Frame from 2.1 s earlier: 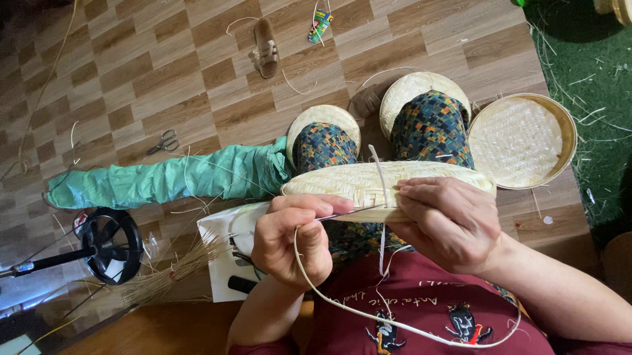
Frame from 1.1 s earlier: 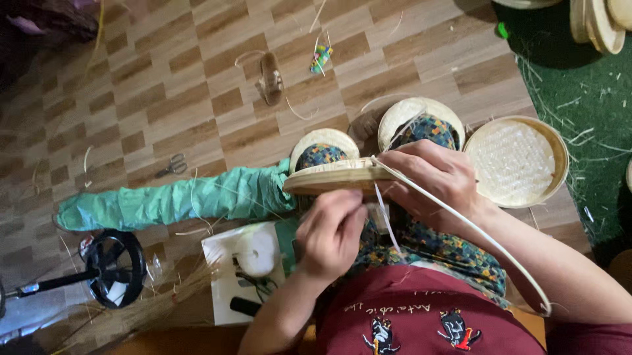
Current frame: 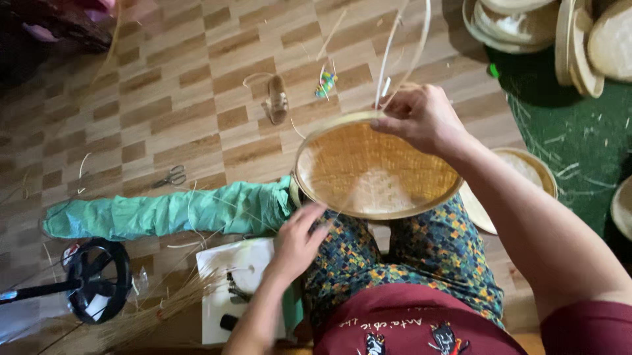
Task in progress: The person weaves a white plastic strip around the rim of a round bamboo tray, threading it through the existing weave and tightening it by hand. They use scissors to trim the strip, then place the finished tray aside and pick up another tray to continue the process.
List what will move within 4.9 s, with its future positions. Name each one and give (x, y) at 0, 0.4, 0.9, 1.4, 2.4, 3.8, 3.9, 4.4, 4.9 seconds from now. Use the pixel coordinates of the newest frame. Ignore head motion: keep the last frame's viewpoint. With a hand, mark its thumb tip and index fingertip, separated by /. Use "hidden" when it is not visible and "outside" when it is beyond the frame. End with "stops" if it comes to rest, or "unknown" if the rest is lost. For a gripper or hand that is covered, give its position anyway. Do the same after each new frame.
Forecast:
round woven bamboo tray: (378, 166) (386, 169) (385, 172) (381, 215) (383, 213) (388, 211) stops
white plastic strip: (395, 44) (403, 48) (368, 201) (407, 193) (408, 199) (388, 180) (388, 177) (388, 180) (393, 172)
left hand: (324, 227)/(322, 209) (382, 162)/(389, 159) (340, 299)/(337, 298) (331, 183)/(332, 176) (368, 194)/(384, 182) (365, 185)/(367, 176) (359, 181)/(359, 169) (367, 214)/(362, 210) (352, 222)/(354, 219)
right hand: (376, 126)/(385, 111) (386, 132)/(391, 114) (380, 134)/(386, 118) (372, 221)/(361, 193) (376, 207)/(379, 189) (375, 201)/(374, 182) (374, 194)/(376, 181) (384, 192)/(383, 175) (381, 197)/(387, 183)

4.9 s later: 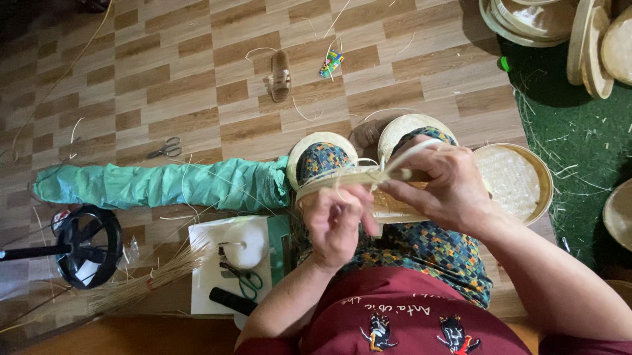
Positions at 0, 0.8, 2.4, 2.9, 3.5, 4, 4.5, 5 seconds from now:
round woven bamboo tray: (390, 195) (387, 186) hidden hidden (423, 225) (398, 225) (404, 249) (404, 244)
white plastic strip: (400, 160) (408, 168) hidden hidden hidden (416, 184) (397, 202) (394, 197)
left hand: (354, 208)/(355, 205) (346, 197)/(348, 203) (284, 193)/(271, 192) (287, 191)/(280, 182) (273, 209)/(276, 213) (276, 154)/(284, 143) (311, 178)/(322, 170) (311, 179)/(324, 167)
right hand: (385, 185)/(392, 170) (395, 168)/(387, 157) unknown

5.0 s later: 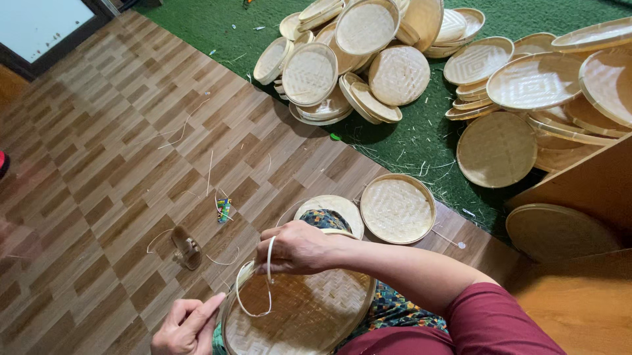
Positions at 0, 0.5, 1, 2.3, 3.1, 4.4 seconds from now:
round woven bamboo tray: (298, 304) (300, 289) (288, 283) (290, 284) (280, 293) (283, 297)
white plastic strip: (267, 276) (270, 252) (246, 259) (243, 261) (261, 282) (266, 282)
thin metal needle tool: (225, 296) (221, 292) (218, 287) (235, 274) (231, 287) hidden
left hand: (217, 312)/(217, 295) (175, 340)/(177, 325) (211, 301)/(214, 287) (228, 288)/(233, 273) (235, 299)/(232, 288) (268, 309)/(262, 306)
right hand: (262, 275)/(266, 263) (268, 252)/(266, 245) (249, 249)/(253, 250) (254, 255)/(253, 256) (271, 275)/(262, 272) (276, 278)/(265, 273)

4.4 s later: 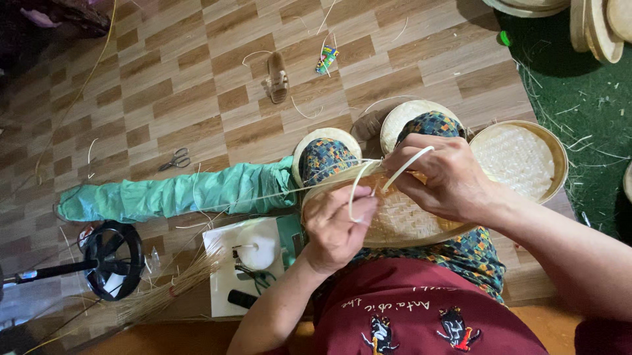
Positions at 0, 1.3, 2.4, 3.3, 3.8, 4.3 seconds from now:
round woven bamboo tray: (395, 205) (387, 156) (386, 161) (386, 165) (392, 161) (395, 159)
white plastic strip: (385, 179) (394, 180) (418, 181) (396, 187) (391, 179) (388, 181)
long thin bamboo sliver: (281, 194) (230, 168) (233, 162) (251, 172) (250, 169) (230, 166)
left hand: (372, 205)/(370, 201) (382, 170)/(381, 168) (381, 163)/(388, 165) (356, 140)/(358, 138) (359, 139)/(355, 135) (364, 151)/(361, 141)
right hand: (396, 181)/(390, 170) (385, 159)/(383, 145) (386, 158)/(394, 146) (382, 179)/(390, 163) (381, 176)/(390, 162) (379, 176)/(388, 158)

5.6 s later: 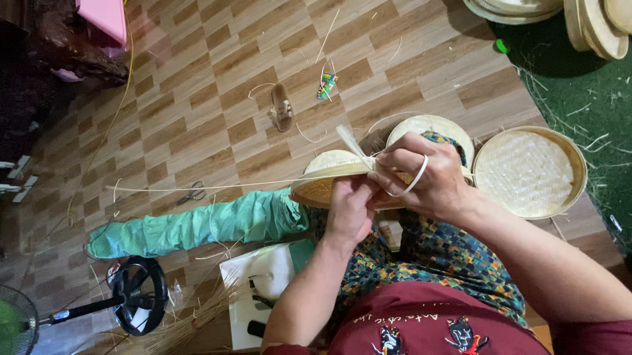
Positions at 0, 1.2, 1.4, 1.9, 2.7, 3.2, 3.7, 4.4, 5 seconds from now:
white plastic strip: (400, 182) (390, 169) (396, 171) (383, 172) (386, 173) (406, 212) (400, 243) (399, 73) (416, 70)
long thin bamboo sliver: (232, 185) (234, 190) (235, 191) (234, 189) (235, 183) (238, 193) (247, 186) (228, 220) (217, 221)
left hand: (374, 179)/(378, 169) (377, 184)/(379, 173) (370, 177)/(376, 167) (374, 178)/(378, 186) (375, 190)/(381, 190) (366, 187)/(375, 191) (368, 223)/(367, 212) (366, 141)/(364, 140) (339, 204)/(340, 195)
right hand: (375, 177)/(380, 162) (373, 181)/(365, 161) (371, 180)/(364, 159) (369, 178)/(359, 155) (368, 178)/(364, 152) (371, 181)/(377, 145) (379, 173)/(380, 162) (385, 205)/(383, 191) (399, 223)/(371, 202)

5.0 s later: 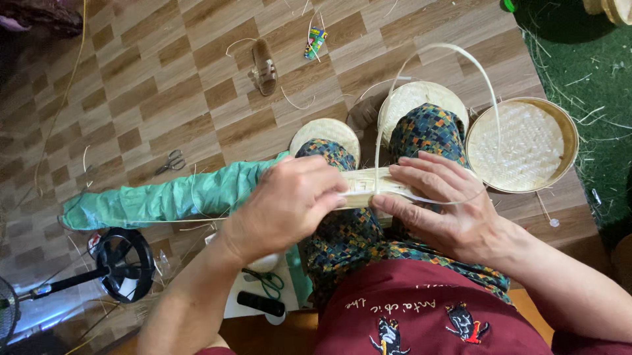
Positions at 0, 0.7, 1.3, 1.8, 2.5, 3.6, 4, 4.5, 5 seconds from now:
round woven bamboo tray: (377, 187) (377, 183) (384, 180) (380, 179) (375, 156) (371, 158) (376, 162) (370, 180) (374, 190)
white plastic strip: (434, 46) (199, 132) (317, 162) (328, 190) (102, 120) (285, 90) (347, 121) (243, 116) (261, 80)
long thin bamboo sliver: (207, 220) (228, 209) (192, 211) (184, 215) (196, 168) (197, 145) (165, 149) (170, 214) (190, 229)
left hand: (341, 198)/(342, 188) (61, 146)/(61, 141) (331, 201)/(330, 198) (292, 195)/(298, 186) outside outside (16, 189)/(26, 192) (235, 256)/(230, 252) (286, 226)/(276, 218)
right hand: (402, 215)/(376, 197) (413, 204)/(379, 188) (386, 204)/(379, 192) (388, 190)/(390, 176) (364, 126)/(370, 124) (377, 92)/(379, 100) (400, 111)/(399, 87) (397, 201)/(397, 163) (408, 208)/(411, 180)

